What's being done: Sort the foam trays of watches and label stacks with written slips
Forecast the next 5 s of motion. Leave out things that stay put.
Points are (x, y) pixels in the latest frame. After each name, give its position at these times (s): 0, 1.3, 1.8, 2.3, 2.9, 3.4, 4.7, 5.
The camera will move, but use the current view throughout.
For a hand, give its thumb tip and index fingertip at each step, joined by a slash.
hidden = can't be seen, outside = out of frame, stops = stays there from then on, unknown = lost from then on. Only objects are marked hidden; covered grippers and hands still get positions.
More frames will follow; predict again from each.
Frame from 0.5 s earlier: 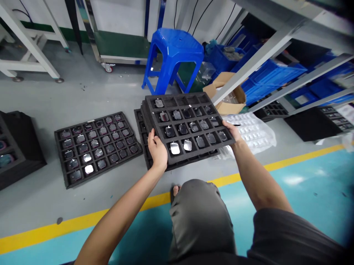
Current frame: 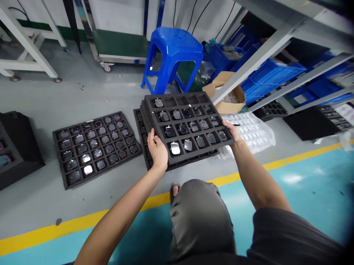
stack of black foam trays with dark watches: (187, 125) (198, 125) (186, 143) (186, 143) hidden hidden hidden hidden
left hand: (154, 136)/(153, 128) (146, 138)/(147, 132) unknown
right hand: (221, 122)/(216, 122) (229, 124)/(223, 126) (232, 261)/(219, 238) unknown

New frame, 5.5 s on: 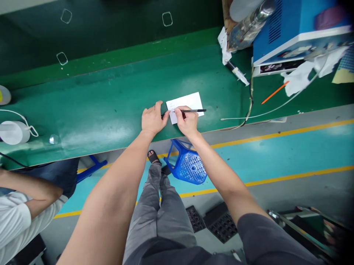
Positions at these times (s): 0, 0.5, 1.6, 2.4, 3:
black pen: (191, 110) (197, 111) (193, 112) (194, 112) (198, 110)

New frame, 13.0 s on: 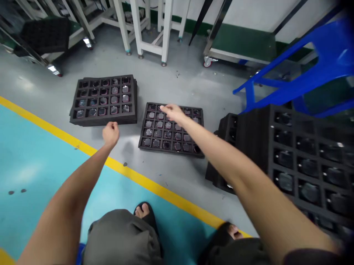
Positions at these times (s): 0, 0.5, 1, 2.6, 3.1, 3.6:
black foam tray of purple watches: (172, 130) (172, 130) (171, 125) hidden hidden outside
black pen: hidden (169, 123) (209, 140) hidden hidden hidden
right hand: (162, 106)/(165, 109) (167, 116)/(173, 112) (199, 132)/(203, 131) unknown

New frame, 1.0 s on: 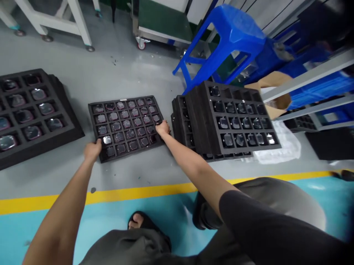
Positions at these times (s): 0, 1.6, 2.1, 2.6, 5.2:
black foam tray of purple watches: (129, 127) hidden hidden (260, 68) hidden
black foam tray of twenty purple-rimmed watches: (27, 112) (27, 112) (27, 112) (27, 112) (5, 138)
black pen: (168, 130) hidden hidden outside hidden

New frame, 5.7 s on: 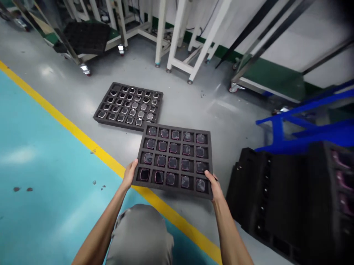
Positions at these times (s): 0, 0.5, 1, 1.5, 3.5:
black foam tray of twenty purple-rimmed watches: (174, 159) (181, 171) (188, 172) (172, 172) (196, 165)
black foam tray of dark watches: (174, 168) (183, 179) (191, 181) (226, 178) (226, 178)
black pen: hidden hidden hidden (198, 185) (217, 174)
left hand: (139, 160)/(144, 166) (146, 167)/(146, 173) (159, 159)/(153, 164) (130, 163)/(124, 163) (156, 159)/(150, 158)

